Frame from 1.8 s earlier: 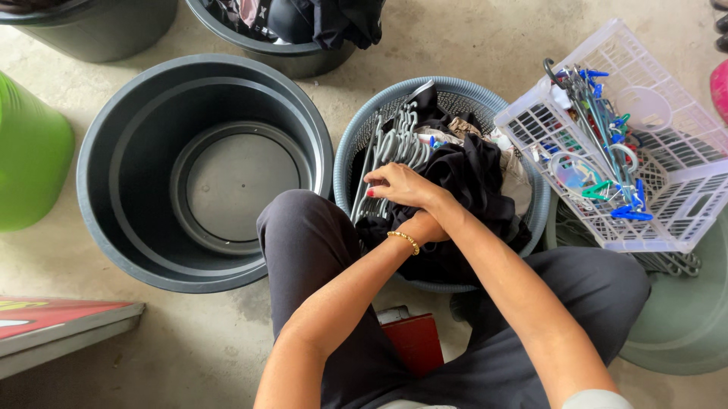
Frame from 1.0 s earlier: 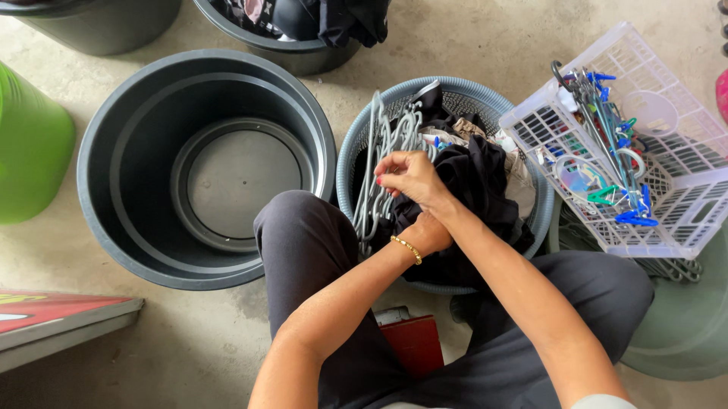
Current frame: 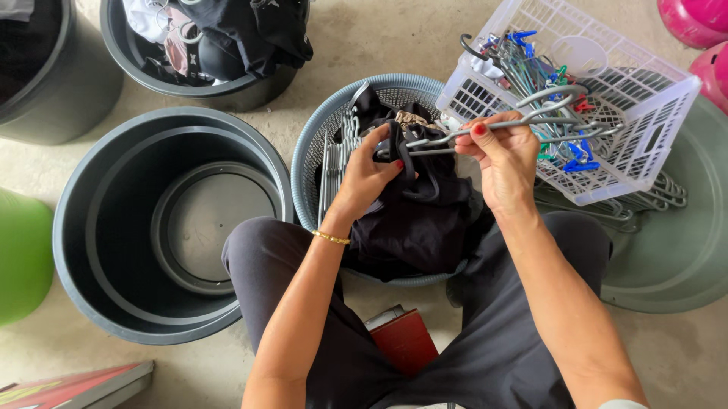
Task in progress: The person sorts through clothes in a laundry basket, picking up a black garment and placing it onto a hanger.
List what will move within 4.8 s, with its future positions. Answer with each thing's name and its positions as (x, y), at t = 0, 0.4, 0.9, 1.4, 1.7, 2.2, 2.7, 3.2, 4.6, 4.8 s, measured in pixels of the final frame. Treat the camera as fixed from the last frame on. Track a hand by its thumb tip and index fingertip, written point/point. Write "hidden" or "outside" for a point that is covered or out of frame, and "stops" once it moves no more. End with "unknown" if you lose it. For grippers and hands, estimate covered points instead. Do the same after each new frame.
gray plastic hanger: (506, 127) (536, 119) (448, 119) (420, 89) (384, 73) (411, 121) (403, 120) (400, 112) (176, 225) (183, 229)
black sleeveless top: (412, 210) (411, 211) (406, 211) (408, 204) (408, 195) (429, 206) (417, 208) (414, 203) (187, 243) (182, 240)
left hand: (399, 165)/(393, 129) (401, 184)/(388, 126) (379, 149)/(395, 164) (328, 136)/(332, 161) (281, 137)/(285, 167) (304, 150)/(306, 169) (307, 151)/(301, 178) (302, 146)/(292, 181) (154, 271)/(157, 273) (158, 215)/(139, 203)
right hand: (478, 125)/(485, 124) (484, 125)/(495, 122) (448, 157)/(445, 152) (439, 147)/(434, 139) (537, 103)/(538, 81) (560, 93)/(560, 73) (534, 103)/(525, 98) (519, 104)/(512, 104) (233, 206)/(226, 189) (372, 167)/(367, 162)

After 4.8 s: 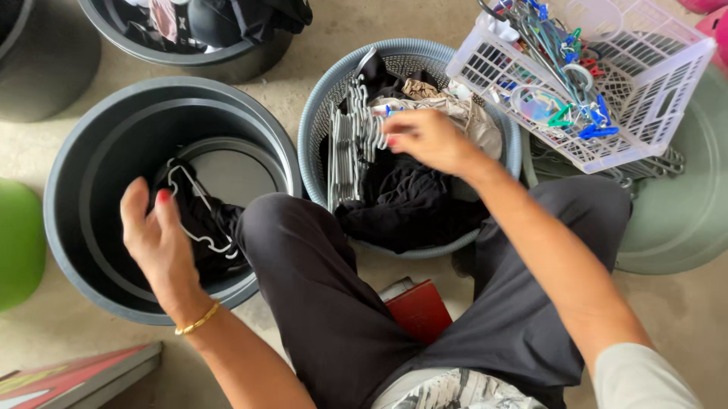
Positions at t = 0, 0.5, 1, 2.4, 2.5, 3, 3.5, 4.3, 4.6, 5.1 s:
black thin-strapped camisole: (409, 193) (425, 184) (455, 174) (462, 164) (486, 146) (486, 137) (492, 129) (522, 116) (448, 141) (496, 148)
left hand: (167, 198)/(144, 185) (402, 227)/(398, 196) (451, 160)/(446, 127) (419, 137)/(420, 123) (402, 126)/(408, 110) (414, 136)/(416, 132) (388, 117)/(403, 118) (420, 143)/(432, 150) (388, 116)/(409, 109) (407, 143)/(399, 100)
right hand: (393, 140)/(386, 134) (458, 164)/(448, 145) (476, 157)/(462, 133) (476, 126)/(468, 111) (506, 102)/(494, 83) (542, 86)/(528, 67) (584, 75)/(568, 74) (622, 53)/(599, 48) (458, 179)/(458, 143) (540, 101)/(516, 101)

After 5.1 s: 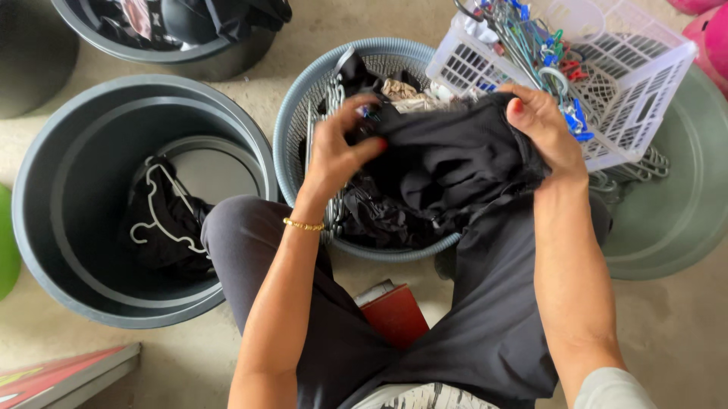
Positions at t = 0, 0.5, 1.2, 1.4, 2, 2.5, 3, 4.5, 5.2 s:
black thin-strapped camisole: (455, 153) (460, 130) (412, 138) (409, 155) (415, 163) (408, 163) (427, 141) (425, 137) (429, 149)
gray plastic hanger: hidden hidden hidden hidden hidden hidden hidden (426, 183) (390, 115)
left hand: (381, 147)/(373, 105) (412, 155)/(414, 145) (268, 97)/(275, 106) (268, 84)/(297, 83) (341, 108)/(318, 49) (397, 143)/(405, 113) (340, 112)/(360, 132) (390, 151)/(385, 113) (310, 118)/(311, 113)
right hand: (509, 106)/(487, 107) (517, 104)/(507, 56) (501, 125)/(501, 107) (495, 124)/(495, 106) (477, 103)/(460, 96) (454, 136)/(450, 130) (522, 91)/(522, 91) (473, 121)/(471, 124) (529, 70)/(503, 83)

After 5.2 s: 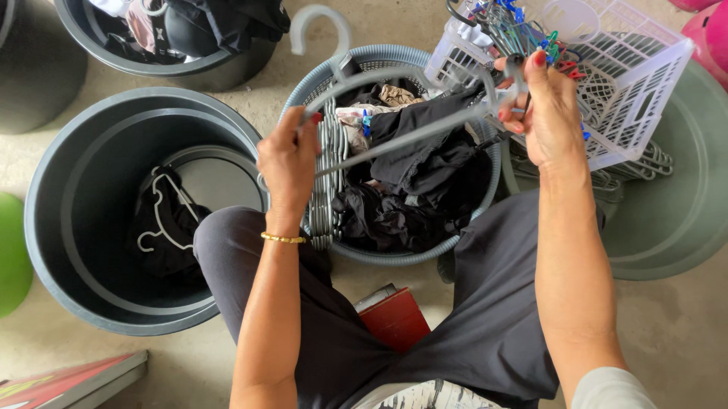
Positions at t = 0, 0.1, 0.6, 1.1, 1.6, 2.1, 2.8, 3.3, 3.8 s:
black thin-strapped camisole: (427, 148) (432, 148) (416, 165) (415, 169) (417, 166) (419, 158) (427, 162) (433, 155) (418, 146)
gray plastic hanger: (387, 114) (344, 74) (375, 81) (390, 115) (375, 137) (365, 99) (406, 34) (580, 7) (488, 27)
left hand: (307, 117)/(308, 112) (280, 106)/(286, 110) (322, 110)/(327, 109) (323, 130)/(328, 110) (317, 137)/(324, 116) (306, 125)/(304, 104) (370, 138)/(361, 127) (391, 177)/(385, 175) (337, 133)/(315, 85)
right hand: (525, 66)/(501, 80) (505, 82)/(494, 91) (491, 83)/(491, 90) (521, 65)/(512, 61) (505, 101)/(499, 89) (475, 113)/(472, 108) (495, 78)/(489, 89) (611, 43)/(587, 70) (579, 65)/(568, 78)

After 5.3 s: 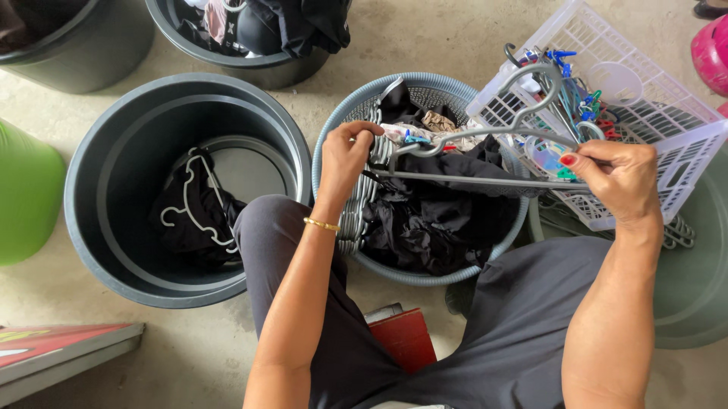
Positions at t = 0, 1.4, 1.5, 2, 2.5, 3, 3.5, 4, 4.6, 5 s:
black thin-strapped camisole: (455, 176) (456, 176) (456, 179) (455, 182) (450, 181) (450, 183) (456, 179) (453, 183) (474, 117) (272, 107)
gray plastic hanger: (489, 153) (497, 129) (500, 127) (490, 132) (495, 161) (495, 156) (502, 134) (452, 94) (369, 88) (208, 164)
left hand: (365, 135)/(377, 133) (376, 149)/(372, 143) (379, 147)/(376, 145) (378, 147)/(374, 127) (375, 156)/(374, 151) (385, 143)/(386, 136) (363, 131)/(363, 110) (379, 127)/(373, 131) (335, 107)/(335, 114) (177, 190)/(186, 185)
right hand: (567, 155)/(573, 161) (577, 143)/(578, 147) (579, 141)/(580, 148) (567, 144)/(571, 149) (569, 164)/(570, 165) (571, 156)/(573, 161) (581, 146)/(585, 154) (560, 133)/(605, 112) (556, 99)/(547, 79) (233, 87)/(228, 66)

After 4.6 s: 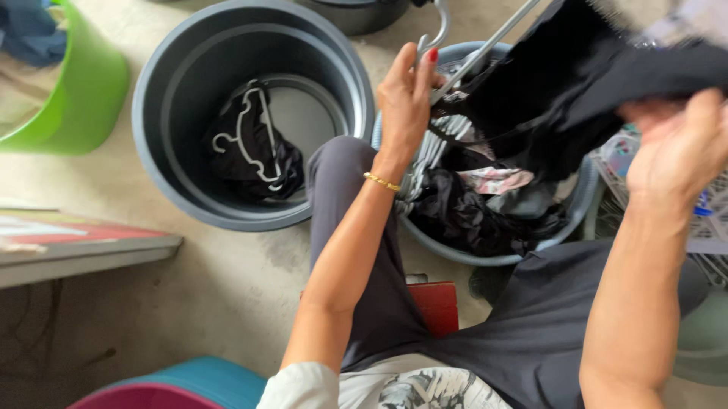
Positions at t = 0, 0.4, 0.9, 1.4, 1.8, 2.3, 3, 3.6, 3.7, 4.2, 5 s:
black thin-strapped camisole: (563, 97) (350, 43) (304, 127) stops
gray plastic hanger: (466, 40) (285, 90) (272, 128) stops
dark gray buttoned garment: (466, 216) (466, 216) (466, 216) (466, 216) (496, 188) (495, 190) (571, 171) (516, 161) (502, 159) (510, 125) (515, 141)
left hand: (429, 53)/(424, 62) (253, 111)/(262, 108) (274, 106)/(274, 88) (437, 172)/(444, 167) (429, 165)/(438, 147) (469, 146)/(468, 143) (520, 194)/(526, 145) (460, 160)/(477, 139) (448, 153)/(463, 138) (451, 125)/(459, 110) (467, 121)/(475, 113)
right hand: (683, 89)/(680, 63) (337, 6)/outside (447, 112)/(443, 106) (476, 225)/(465, 196) (532, 202)/(519, 174) (506, 208)/(502, 156) (611, 131)/(589, 104) (553, 116)/(550, 100) (536, 109)/(531, 88) (469, 130)/(472, 107) (489, 151)/(498, 117)

